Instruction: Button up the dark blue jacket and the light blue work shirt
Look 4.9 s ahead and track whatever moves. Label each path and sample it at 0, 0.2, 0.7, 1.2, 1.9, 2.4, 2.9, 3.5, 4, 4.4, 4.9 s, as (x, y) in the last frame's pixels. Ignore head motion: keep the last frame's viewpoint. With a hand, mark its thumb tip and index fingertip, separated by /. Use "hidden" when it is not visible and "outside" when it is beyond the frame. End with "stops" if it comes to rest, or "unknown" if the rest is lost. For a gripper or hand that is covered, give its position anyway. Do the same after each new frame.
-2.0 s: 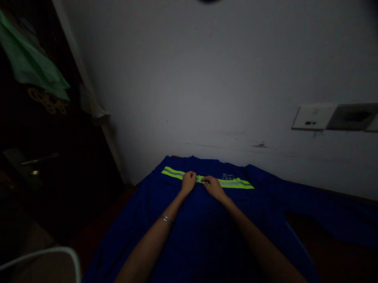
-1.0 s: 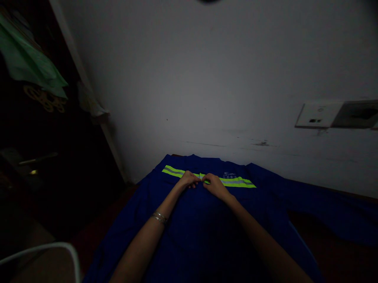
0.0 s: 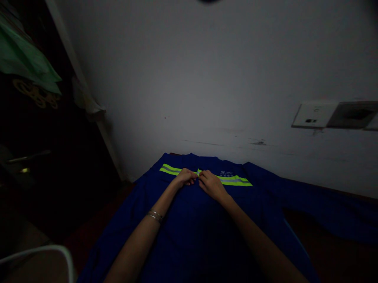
right hand: (200, 181)/(198, 181) (200, 180)/(198, 181) (200, 180)/(198, 179) (200, 181)/(199, 179) (200, 179)/(198, 177) (201, 178)/(199, 178) (201, 177)/(199, 179) (201, 175)/(200, 177) (201, 176)/(199, 177) (202, 175)/(197, 169) (201, 178)/(198, 175)

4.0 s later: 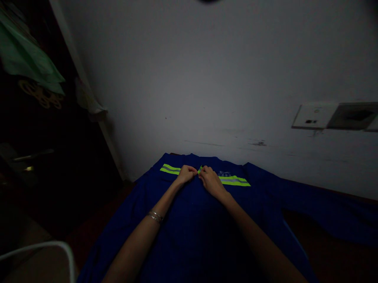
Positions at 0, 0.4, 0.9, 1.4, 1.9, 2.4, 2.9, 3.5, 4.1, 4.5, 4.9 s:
right hand: (201, 176)/(199, 177) (202, 175)/(197, 169) (201, 178)/(198, 175) (202, 178)/(200, 177) (202, 176)/(200, 176) (202, 176)/(200, 176) (200, 177)/(198, 176) (201, 181)/(199, 181) stops

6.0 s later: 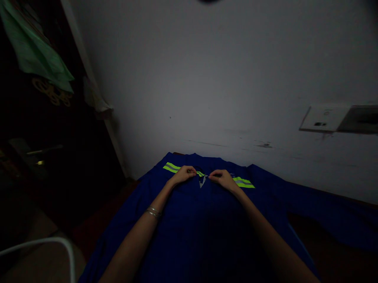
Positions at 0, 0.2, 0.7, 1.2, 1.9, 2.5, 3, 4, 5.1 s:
left hand: (196, 175)/(197, 175) (195, 174)/(197, 173) (191, 171)/(193, 171) (171, 176)/(173, 177) (167, 174)/(168, 176) (167, 172)/(168, 174) (170, 171)/(169, 177) (173, 177)/(171, 181) (172, 178)/(170, 181)
right hand: (209, 177)/(209, 178) (210, 176)/(210, 177) (208, 176)/(208, 177) (203, 174)/(201, 170) (175, 183)/(173, 178) (179, 180)/(174, 180) (180, 174)/(175, 173) (178, 180)/(173, 179) (175, 176)/(173, 178)

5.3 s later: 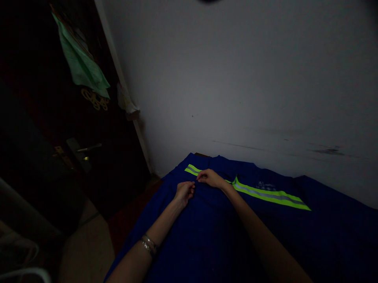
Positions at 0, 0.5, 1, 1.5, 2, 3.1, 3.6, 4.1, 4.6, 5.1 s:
left hand: (196, 182)/(193, 185) (196, 179)/(193, 184) (198, 182)/(196, 186) (198, 180)/(195, 184) (197, 178)/(194, 183) (198, 181)/(196, 183) (198, 181)/(195, 182) (197, 179)/(196, 184) (205, 188)/(201, 196) (215, 197)/(210, 205)
right hand: (199, 181)/(197, 181) (198, 178)/(197, 180) (199, 178)/(197, 180) (199, 177)/(197, 178) (199, 183)/(194, 178) (200, 177)/(196, 177) (200, 175)/(196, 175) (200, 171)/(197, 170) (228, 149)/(223, 149) (278, 205)/(269, 204)

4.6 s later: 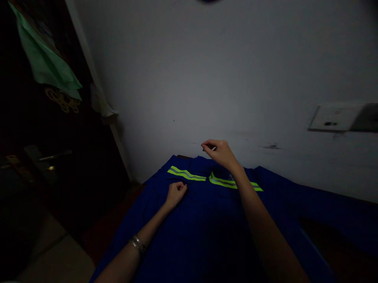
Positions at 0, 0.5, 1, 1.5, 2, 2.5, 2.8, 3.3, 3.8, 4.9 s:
left hand: (187, 185)/(183, 192) (195, 191)/(192, 199) (228, 192)/(228, 193) (231, 201)/(234, 198) (233, 202)/(234, 198) (234, 199)/(235, 196) (236, 199)/(238, 196) (235, 198)/(236, 198) (235, 199)/(235, 200) (235, 185)/(236, 187)
right hand: (204, 148)/(200, 149) (242, 190)/(237, 191) (242, 195)/(237, 194) (240, 196)/(236, 195) (241, 194)/(237, 195) (240, 192)/(238, 192) (241, 191)/(238, 191) (241, 191)/(238, 192) (242, 191)/(239, 193) (241, 191)/(237, 192)

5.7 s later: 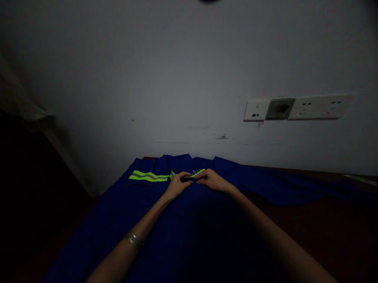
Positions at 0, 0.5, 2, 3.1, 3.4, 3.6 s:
left hand: (192, 181)/(193, 177) (193, 182)/(195, 181) (192, 180)/(194, 181) (194, 183)/(194, 183) stops

